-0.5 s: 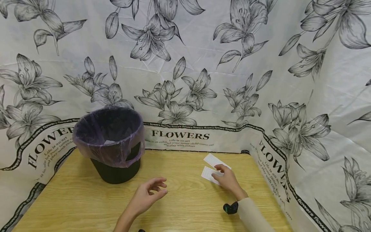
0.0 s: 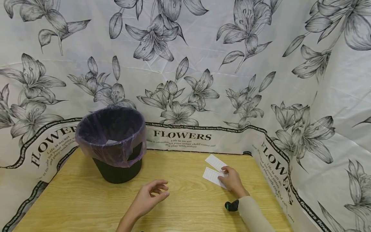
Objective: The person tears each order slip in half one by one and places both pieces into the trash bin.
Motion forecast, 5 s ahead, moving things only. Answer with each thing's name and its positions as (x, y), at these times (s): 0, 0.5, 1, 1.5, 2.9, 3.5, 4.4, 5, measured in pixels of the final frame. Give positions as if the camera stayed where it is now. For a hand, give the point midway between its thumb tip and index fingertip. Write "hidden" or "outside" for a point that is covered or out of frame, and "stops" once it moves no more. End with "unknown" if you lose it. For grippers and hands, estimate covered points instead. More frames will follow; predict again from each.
white lined order slip: (214, 177) (215, 176) (213, 177) (202, 184) (182, 204) (184, 212) (181, 214) (180, 208)
left hand: (175, 186) (175, 188) (178, 189) (182, 187) (185, 191) (184, 193) (183, 194) (178, 192)
right hand: (226, 172) (225, 174) (222, 173) (208, 176) (187, 190) (186, 193) stops

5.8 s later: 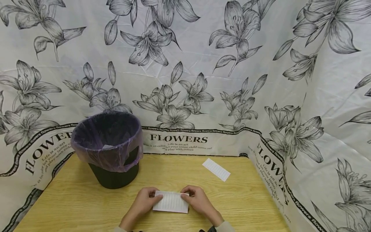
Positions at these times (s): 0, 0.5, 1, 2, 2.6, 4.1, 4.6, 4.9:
white lined order slip: (171, 202) (170, 199) (161, 196) (159, 195) (153, 192) (134, 146) (117, 131) (109, 128)
torn half of order slip: hidden hidden (180, 199) (181, 196) (183, 195) (174, 176) (171, 165) (169, 160)
left hand: (169, 194) (164, 193) (163, 192) (159, 192) (155, 187) (136, 142) (115, 128) (107, 125)
right hand: (186, 194) (189, 193) (190, 193) (192, 191) (194, 188) (185, 169) (181, 159) (179, 153)

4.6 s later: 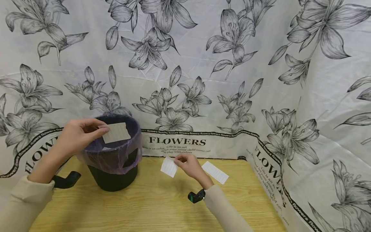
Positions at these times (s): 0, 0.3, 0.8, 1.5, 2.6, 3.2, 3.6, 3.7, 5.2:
white lined order slip: (116, 133) (109, 129) (101, 129) (97, 125) (105, 135) hidden hidden hidden hidden
torn half of order slip: (169, 167) (167, 162) (160, 148) (152, 134) (141, 126) (133, 125) (125, 126) (123, 127) hidden
left hand: (115, 130) (106, 126) (100, 125) (98, 119) (108, 129) (108, 133) (103, 136) (101, 140) (116, 174)
right hand: (180, 160) (178, 155) (171, 141) (162, 127) (151, 118) (144, 117) (137, 118) (135, 118) (188, 140)

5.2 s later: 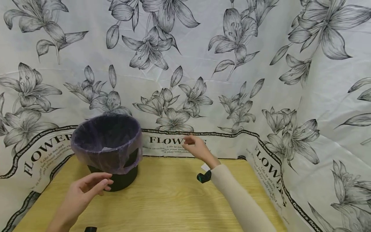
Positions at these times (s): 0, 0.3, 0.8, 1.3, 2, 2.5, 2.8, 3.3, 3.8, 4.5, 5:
white lined order slip: (206, 168) (206, 168) (206, 168) (206, 168) (213, 171) (212, 172) (211, 173) (204, 177) (195, 182) (185, 187) (180, 189)
left hand: (117, 177) (122, 184) (126, 194) (124, 197) (125, 197) (130, 196) (132, 198) (142, 200) (158, 198) (176, 179) (181, 176)
right hand: (189, 141) (202, 151) (220, 165) (223, 167) (225, 167) (222, 172) (220, 174) (213, 174) (203, 176) (190, 178) (184, 180)

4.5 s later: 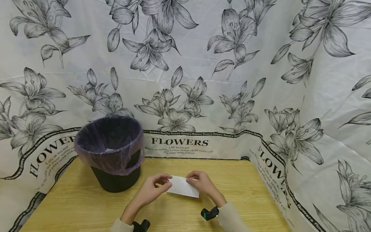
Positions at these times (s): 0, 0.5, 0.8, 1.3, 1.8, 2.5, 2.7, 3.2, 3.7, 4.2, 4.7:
white lined order slip: (183, 186) (178, 190) (175, 192) (174, 194) (174, 194) (174, 196) (173, 195) (172, 192) (172, 187) (171, 185) (163, 183)
left hand: (178, 180) (182, 176) (179, 178) (178, 184) (179, 183) (178, 183) (178, 182) (175, 181) (174, 178) (170, 180) (167, 179)
right hand: (192, 178) (186, 180) (183, 181) (181, 183) (181, 183) (180, 183) (180, 183) (184, 181) (186, 177) (189, 178) (190, 180)

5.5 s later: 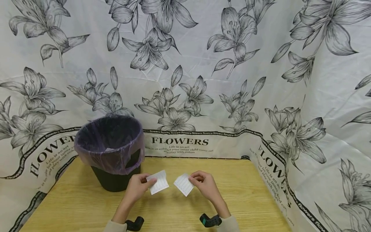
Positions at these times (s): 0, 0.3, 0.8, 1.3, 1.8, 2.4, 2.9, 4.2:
white lined order slip: (158, 182) (159, 179) (155, 170) (147, 161) (134, 146) (115, 133) (105, 131) hidden
torn half of order slip: (184, 184) (183, 182) (181, 172) (177, 165) (173, 161) (166, 154) (159, 151) (144, 133)
left hand: (162, 178) (163, 175) (159, 165) (151, 155) (137, 139) (119, 124) (109, 122) (113, 129)
right hand: (195, 177) (194, 174) (192, 166) (188, 158) (183, 154) (176, 146) (168, 143) (153, 126)

